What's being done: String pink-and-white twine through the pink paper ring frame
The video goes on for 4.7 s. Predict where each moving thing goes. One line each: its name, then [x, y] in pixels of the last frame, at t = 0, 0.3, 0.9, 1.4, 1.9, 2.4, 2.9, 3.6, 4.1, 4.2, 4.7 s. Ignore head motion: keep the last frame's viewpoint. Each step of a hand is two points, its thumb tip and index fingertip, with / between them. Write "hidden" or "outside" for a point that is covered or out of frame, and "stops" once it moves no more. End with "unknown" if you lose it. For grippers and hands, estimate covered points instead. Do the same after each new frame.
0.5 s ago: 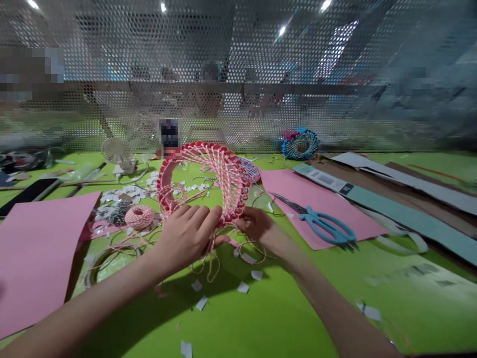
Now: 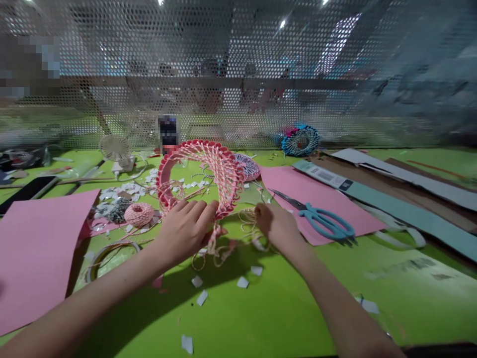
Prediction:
pink paper ring frame: [200, 183] [203, 187] [200, 186] [199, 185] [173, 171] [199, 186] [201, 184] [204, 187] [190, 174] [194, 177] [196, 180]
loose pink-and-white twine: [227, 244] [227, 247] [228, 242] [230, 245] [221, 245] [219, 244] [228, 247] [229, 246] [239, 235] [234, 240] [240, 231]
left hand: [223, 224]/[216, 207] [224, 227]/[217, 211] [214, 222]/[218, 208] [213, 221]/[217, 203] [194, 199]/[192, 186] [225, 233]/[214, 209] [224, 228]/[216, 211] [224, 227]/[219, 212] [215, 216]/[210, 199] [218, 219]/[213, 201] [209, 213]/[214, 204]
right hand: [243, 214]/[239, 215] [227, 222]/[222, 225] [228, 216]/[233, 219] [223, 214]/[223, 219] [229, 250]/[223, 251] [216, 227]/[209, 223] [232, 221]/[226, 215] [219, 227]/[220, 225] [256, 203]/[249, 193] [228, 216]/[220, 209] [257, 203]/[252, 198]

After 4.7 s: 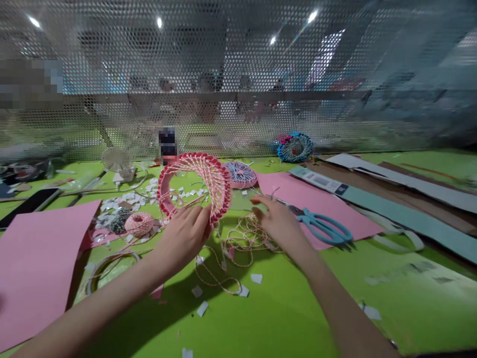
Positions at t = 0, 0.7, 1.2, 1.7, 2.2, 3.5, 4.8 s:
pink paper ring frame: [195, 190] [223, 198] [228, 190] [248, 179] [197, 185] [203, 185] [212, 194]
loose pink-and-white twine: [240, 239] [232, 250] [230, 250] [240, 243] [239, 240] [241, 236] [230, 248]
left hand: [208, 221]/[212, 212] [213, 225]/[217, 207] [193, 201]/[193, 195] [137, 203]/[148, 200] [204, 214]/[202, 213] [216, 222]/[207, 228] [225, 232]/[213, 231]
right hand: [255, 210]/[250, 206] [229, 218]/[231, 221] [234, 217]/[238, 218] [251, 201]/[257, 210] [250, 208]/[243, 208] [245, 212]/[240, 206] [226, 234]/[228, 232]

